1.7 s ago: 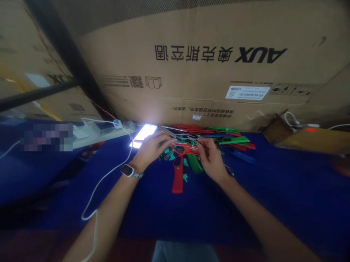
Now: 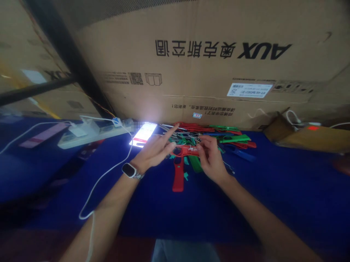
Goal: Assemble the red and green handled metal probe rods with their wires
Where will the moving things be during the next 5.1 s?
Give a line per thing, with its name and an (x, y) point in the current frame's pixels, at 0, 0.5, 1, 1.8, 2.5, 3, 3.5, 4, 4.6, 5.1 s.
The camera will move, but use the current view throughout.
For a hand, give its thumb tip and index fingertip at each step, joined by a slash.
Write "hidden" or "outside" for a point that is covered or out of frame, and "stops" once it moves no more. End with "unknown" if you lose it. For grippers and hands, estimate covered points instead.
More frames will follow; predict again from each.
red plastic handle shell: (187, 151) (187, 151) (187, 152) (186, 180) (184, 154) (186, 153) (197, 168) (196, 170) (196, 170) (191, 162)
left hand: (177, 142)/(178, 126) (171, 134)/(179, 133) (179, 134)/(172, 147) (189, 143)/(176, 153) (177, 135)/(179, 124) (183, 138)/(189, 129) (161, 133)/(159, 140) (175, 131)/(177, 138) (177, 132)/(175, 142) (175, 134)/(178, 138)
right hand: (198, 147)/(198, 139) (197, 149)/(198, 137) (198, 149)/(193, 142) (177, 156)/(179, 151) (180, 152)/(177, 152) (178, 153)/(179, 159) (182, 144)/(186, 155) (180, 151)/(184, 158) (184, 149)/(186, 160) (186, 150)/(184, 154)

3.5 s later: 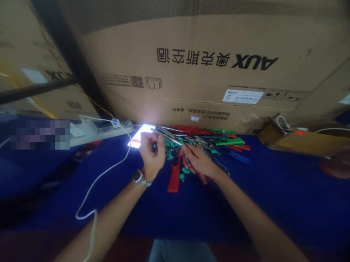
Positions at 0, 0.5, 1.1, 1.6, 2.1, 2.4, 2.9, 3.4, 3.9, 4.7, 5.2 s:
red plastic handle shell: (195, 168) (194, 170) (194, 171) (189, 163) (186, 159) (187, 159) (188, 159) (190, 161) (193, 163) (190, 157) (192, 168)
left hand: (161, 134)/(158, 140) (174, 132)/(176, 139) (176, 134)/(174, 143) (174, 135)/(177, 139) (172, 135)/(176, 139) (173, 135)/(178, 138) (178, 135)/(178, 130) (176, 137)/(176, 130) (179, 139)/(179, 140) (178, 136)/(171, 142) (180, 137)/(173, 145)
right hand: (181, 146)/(184, 156) (178, 152)/(182, 158) (182, 150)/(184, 161) (184, 151)/(182, 155) (184, 152)/(179, 144) (185, 151)/(181, 141) (185, 151)/(181, 143) (185, 152)/(181, 144) (185, 155)/(181, 148) (180, 156)/(178, 151) (182, 152)/(178, 153)

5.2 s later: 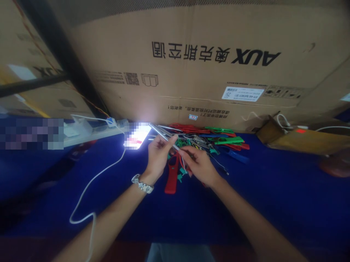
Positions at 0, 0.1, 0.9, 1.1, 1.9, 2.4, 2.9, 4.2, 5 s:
red plastic handle shell: (189, 169) (189, 169) (183, 153) (183, 155) (184, 152) (186, 154) (185, 154) (191, 150) (191, 152)
left hand: (176, 137)/(170, 145) (176, 136)/(171, 142) (183, 142)/(178, 149) (183, 143)/(178, 149) (184, 142)/(181, 148) (185, 148)/(184, 150) (186, 147)/(184, 149) (178, 138)/(175, 139) (184, 143)/(180, 145)
right hand: (180, 152)/(175, 153) (179, 152)/(175, 153) (186, 149)/(181, 151) (185, 151)/(181, 149) (183, 149)/(181, 150) (184, 153)/(183, 150) (185, 161)/(183, 142) (191, 148)/(194, 146) (184, 153)/(186, 151)

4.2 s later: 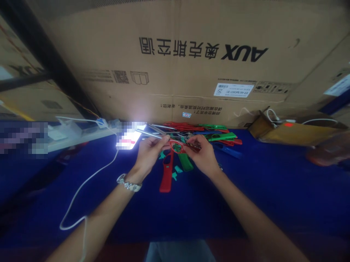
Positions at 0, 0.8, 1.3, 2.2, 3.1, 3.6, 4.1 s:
metal rod with wires: (153, 135) (158, 136) (152, 134) (155, 136) (155, 127) (159, 128) (156, 132)
left hand: (171, 137)/(168, 138) (177, 141)/(173, 144) (171, 136)/(168, 136) (172, 138)/(176, 138) (169, 135)/(173, 139) (176, 139)/(180, 144) (175, 143)/(179, 146)
right hand: (185, 146)/(187, 144) (177, 151)/(180, 149) (182, 149)/(181, 148) (181, 150)/(181, 149) (186, 161)/(176, 154) (175, 153)/(175, 156) (176, 151)/(175, 155)

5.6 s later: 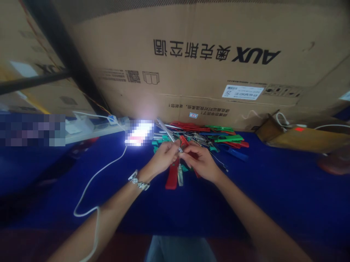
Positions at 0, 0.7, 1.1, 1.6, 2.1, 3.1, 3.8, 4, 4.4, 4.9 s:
red plastic handle shell: (190, 155) (189, 148) (188, 150) (188, 148) (187, 152) (195, 170) stops
left hand: (183, 141)/(173, 155) (183, 137)/(173, 154) (185, 139)/(177, 154) (181, 136)/(179, 139) (180, 134)/(176, 135) (182, 136)/(179, 140) (180, 134)/(179, 137) (181, 136)/(180, 138) (181, 137)/(183, 135) (181, 138)/(184, 136)
right hand: (179, 154)/(183, 161) (178, 154)/(182, 154) (181, 151)/(182, 153) (180, 152)/(182, 153) (179, 152)/(182, 152) (181, 147)/(184, 157) (183, 146)/(181, 149) (183, 146)/(181, 150) (184, 146)/(180, 150) (184, 147)/(181, 154)

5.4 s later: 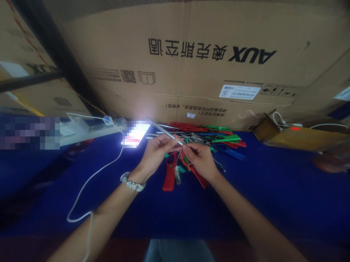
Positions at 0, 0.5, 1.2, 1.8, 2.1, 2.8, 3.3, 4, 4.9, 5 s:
red plastic handle shell: (195, 172) (196, 174) (193, 167) (187, 161) (186, 161) (187, 162) (195, 169) (199, 173) (185, 149) (186, 148)
metal rod with wires: (165, 132) (165, 134) (166, 135) (166, 140) (165, 137) (165, 137) (168, 138) (167, 133) (154, 137) (154, 136)
left hand: (180, 140)/(180, 138) (178, 140)/(177, 140) (178, 140)/(177, 142) (178, 145)/(178, 145) (179, 144)/(178, 144) (179, 144)/(177, 142) (179, 147)/(178, 138) (181, 145)/(180, 144) (174, 137)/(171, 141) (172, 137)/(169, 140)
right hand: (182, 146)/(180, 154) (182, 148)/(179, 151) (182, 149)/(181, 150) (188, 153)/(179, 150) (186, 151)/(179, 148) (181, 151)/(177, 147) (178, 155)/(178, 152) (182, 149)/(180, 153) (179, 165)/(188, 163) (178, 169)/(185, 166)

